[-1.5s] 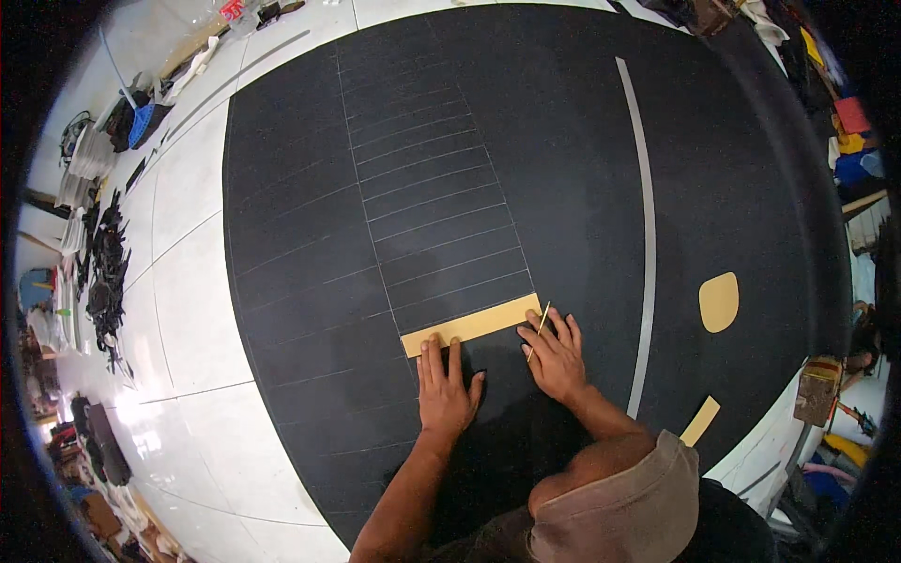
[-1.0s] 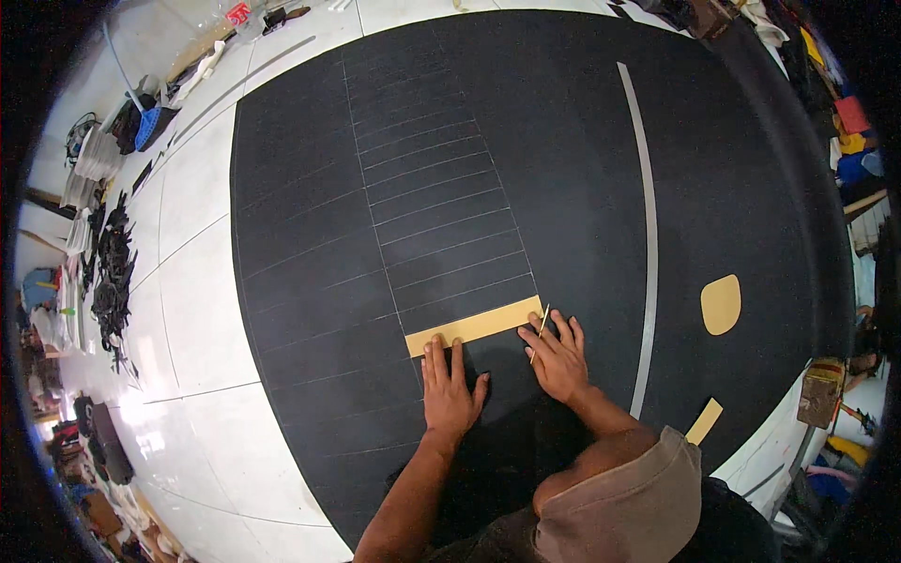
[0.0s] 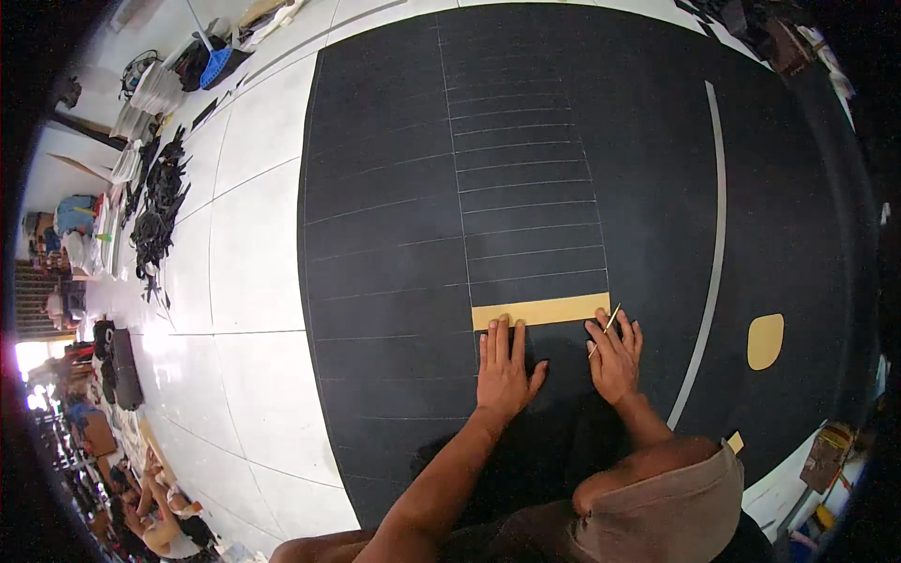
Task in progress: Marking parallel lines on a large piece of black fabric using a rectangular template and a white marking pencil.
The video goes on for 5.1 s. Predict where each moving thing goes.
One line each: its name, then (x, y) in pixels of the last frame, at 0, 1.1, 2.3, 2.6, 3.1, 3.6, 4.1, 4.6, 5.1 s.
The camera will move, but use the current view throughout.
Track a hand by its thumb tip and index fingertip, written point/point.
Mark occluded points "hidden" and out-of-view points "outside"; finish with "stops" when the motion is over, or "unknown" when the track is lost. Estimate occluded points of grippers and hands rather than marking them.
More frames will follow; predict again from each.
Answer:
tan rectangular cardboard template: (542, 311) (539, 312) (542, 311) (541, 312) (543, 312) (542, 311) (543, 312) (538, 312) (538, 347)
thin marking pencil: (604, 331) (602, 330) (502, 337) (498, 339) (615, 319) (622, 320) (614, 321) (611, 336) (608, 352)
left hand: (542, 362)/(519, 320) (539, 364)/(515, 322) (543, 288)/(518, 311) (542, 287)/(517, 310) (543, 291)/(518, 313) (539, 289)/(516, 310) (543, 286)/(523, 310) (533, 297)/(509, 308) (538, 390)/(526, 355)
right hand: (593, 345)/(590, 325) (589, 346)/(588, 326) (490, 344)/(489, 334) (491, 347)/(489, 335) (615, 321)/(613, 316) (623, 319)/(619, 314) (619, 322)/(617, 314) (524, 358)/(516, 341) (597, 360)/(597, 345)

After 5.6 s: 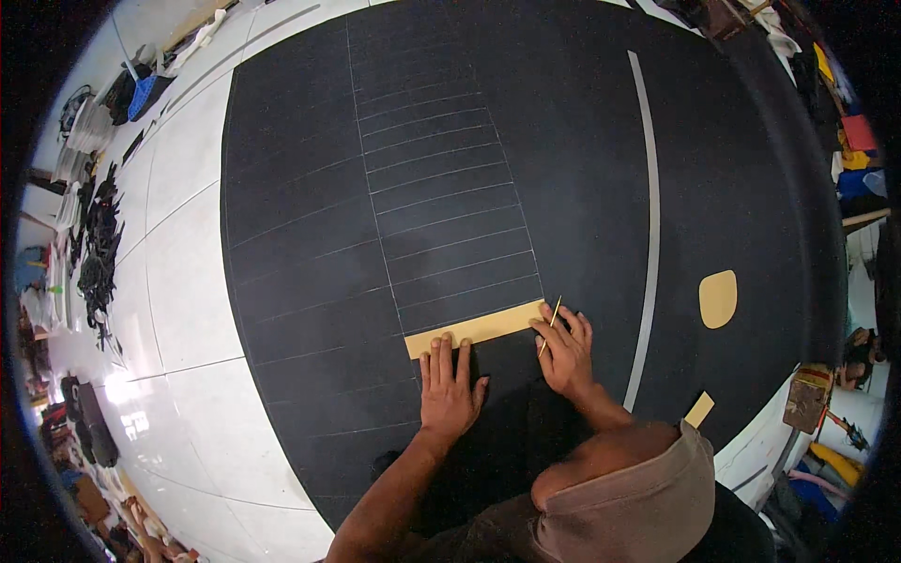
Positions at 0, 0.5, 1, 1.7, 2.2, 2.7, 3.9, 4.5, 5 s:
thin marking pencil: (550, 325) (551, 326) (554, 326) (555, 325) (549, 326) (553, 325) (448, 355) (484, 344) (569, 322)
left hand: (482, 379)/(463, 342) (482, 379)/(463, 340) (487, 378)/(464, 338) (487, 380)/(462, 337) (482, 381)/(458, 340) (484, 381)/(461, 340) (482, 306)/(464, 329) stops
right hand: (541, 341)/(537, 322) (541, 342)/(538, 324) (545, 339)/(543, 324) (546, 340)/(541, 324) (541, 343)/(537, 324) (542, 343)/(538, 325) (432, 363)/(431, 353) (484, 351)/(480, 339) (566, 322)/(564, 318)

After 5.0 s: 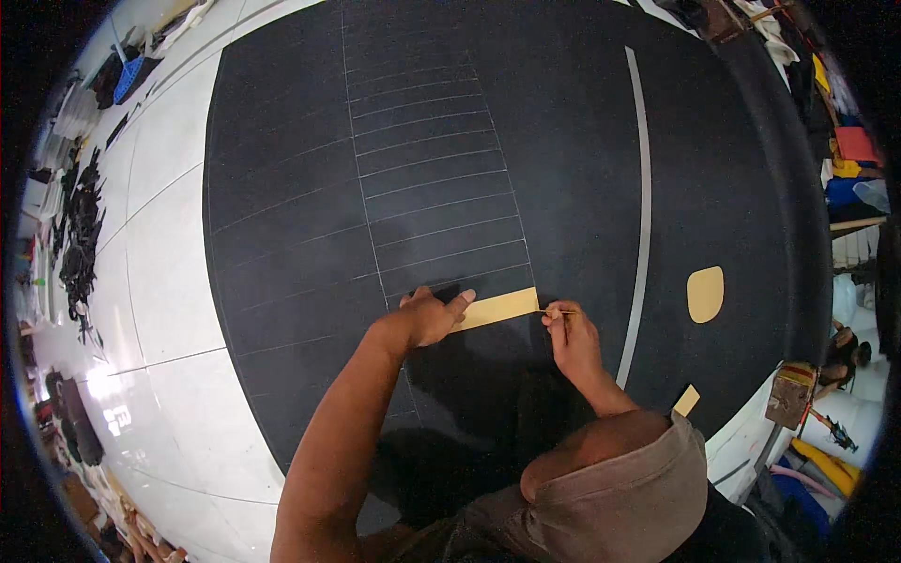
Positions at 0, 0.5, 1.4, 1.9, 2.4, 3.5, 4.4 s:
tan rectangular cardboard template: (469, 314) (467, 316) (477, 353) (468, 341) stops
left hand: (474, 294)/(459, 318) (473, 294)/(455, 317) (485, 398)/(469, 358) (477, 385)/(462, 346) (472, 387)/(456, 347) (478, 388)/(460, 346) (476, 389)/(464, 347)
right hand: (554, 312)/(552, 309) (526, 322)/(524, 312) (537, 344)/(547, 328) (531, 328)/(553, 310) stops

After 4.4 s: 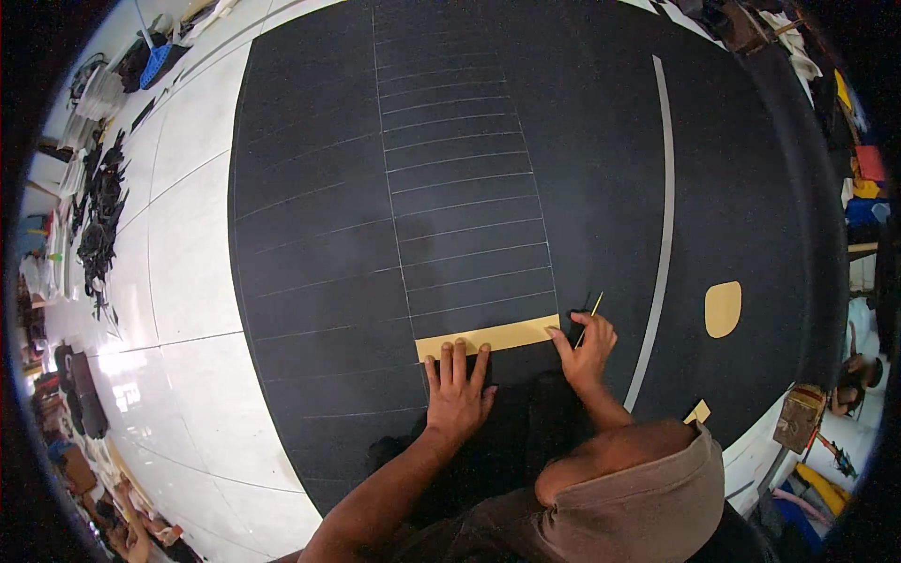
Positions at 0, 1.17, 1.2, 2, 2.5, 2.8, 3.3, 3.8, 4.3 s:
thin marking pencil: (590, 320) (602, 318) (600, 321) (448, 366) (495, 354) (569, 340) (577, 341) (456, 364) (589, 339)
left hand: (491, 388)/(483, 346) (499, 367)/(489, 335) (499, 362)/(489, 333) (504, 320)/(490, 336) (503, 325)/(492, 336) (499, 316)/(487, 335) (502, 316)/(490, 335) (506, 324)/(493, 338) (503, 347)/(496, 320)
right hand: (551, 331)/(575, 316) (562, 332)/(582, 313) (566, 333)/(586, 313) (441, 377)/(429, 364) (496, 362)/(489, 351) (569, 343)/(567, 337) (575, 344)/(571, 337) (457, 384)/(444, 371) (584, 336)/(571, 338)

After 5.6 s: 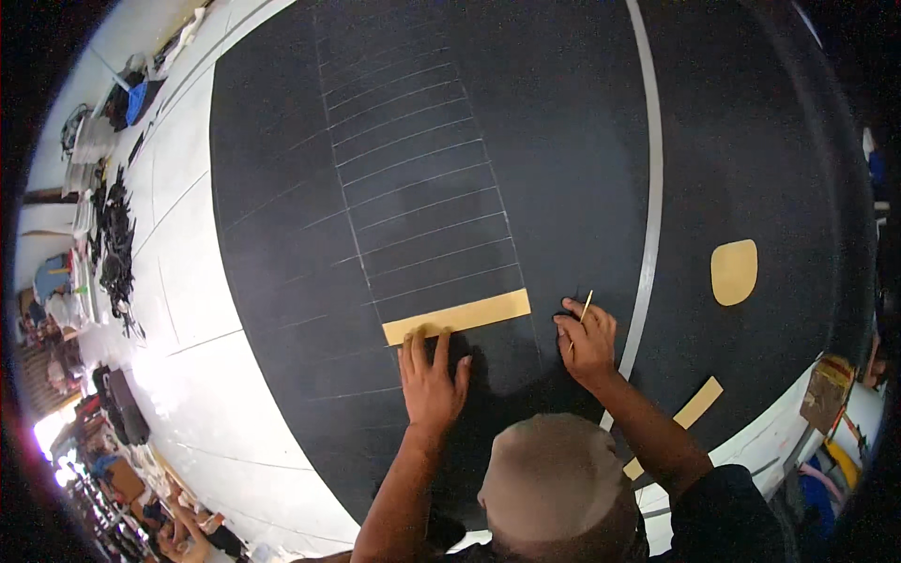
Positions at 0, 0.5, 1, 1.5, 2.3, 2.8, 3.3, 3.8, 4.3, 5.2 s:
tan rectangular cardboard template: (456, 317) (464, 334) (468, 325) (469, 323) (472, 325) (465, 328) stops
thin marking pencil: (580, 318) (557, 334) (557, 317) (561, 314) (565, 319) (556, 319) (552, 330) (557, 320) (564, 319) (474, 369)
left hand: (462, 358)/(442, 328) (475, 380)/(452, 350) (480, 370)/(448, 338) (476, 368)/(442, 339) (478, 372)/(442, 341) (471, 375)/(438, 344) (469, 375)/(436, 344) (471, 375)/(438, 344) (476, 373)/(441, 342) (454, 325)/(443, 324)
right hand: (564, 331)/(560, 318) (527, 352)/(532, 334) (535, 338)/(535, 313) (541, 335)/(539, 312) (543, 338)/(541, 314) (534, 340)/(534, 315) (533, 342)/(532, 316) (534, 342)/(535, 316) (542, 337)/(541, 311) (468, 373)/(461, 360)

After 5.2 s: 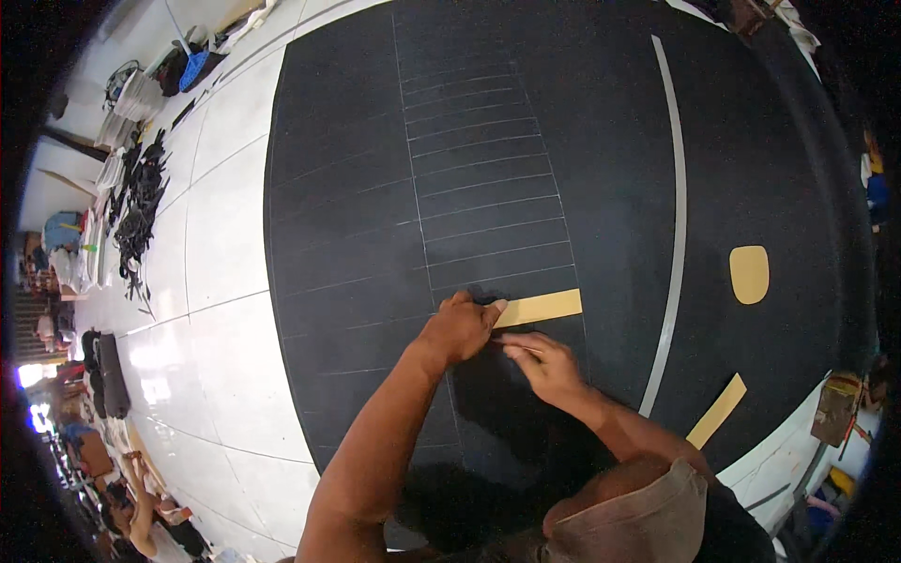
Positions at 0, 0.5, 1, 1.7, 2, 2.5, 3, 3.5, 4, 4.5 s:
tan rectangular cardboard template: (511, 312) (516, 310) (512, 312) (514, 312) (515, 311) (518, 311) (512, 339) stops
thin marking pencil: (518, 348) (473, 339) (477, 334) (598, 315) (591, 311) (611, 316) (580, 338) (578, 332) stops
left hand: (502, 300)/(485, 308) (503, 289)/(488, 309) (499, 285)/(491, 311) (502, 286)/(488, 311) (502, 286)/(488, 309) (507, 314)/(494, 320) (513, 384)/(496, 347) stops
right hand: (513, 351)/(505, 339) (460, 344)/(456, 333) (462, 344)/(460, 334) (595, 315)/(597, 309) (590, 318)/(591, 310) (605, 317)/(605, 304) (576, 361)/(571, 344) (572, 359)/(568, 342) (577, 359)/(572, 342) (583, 355)/(577, 343)

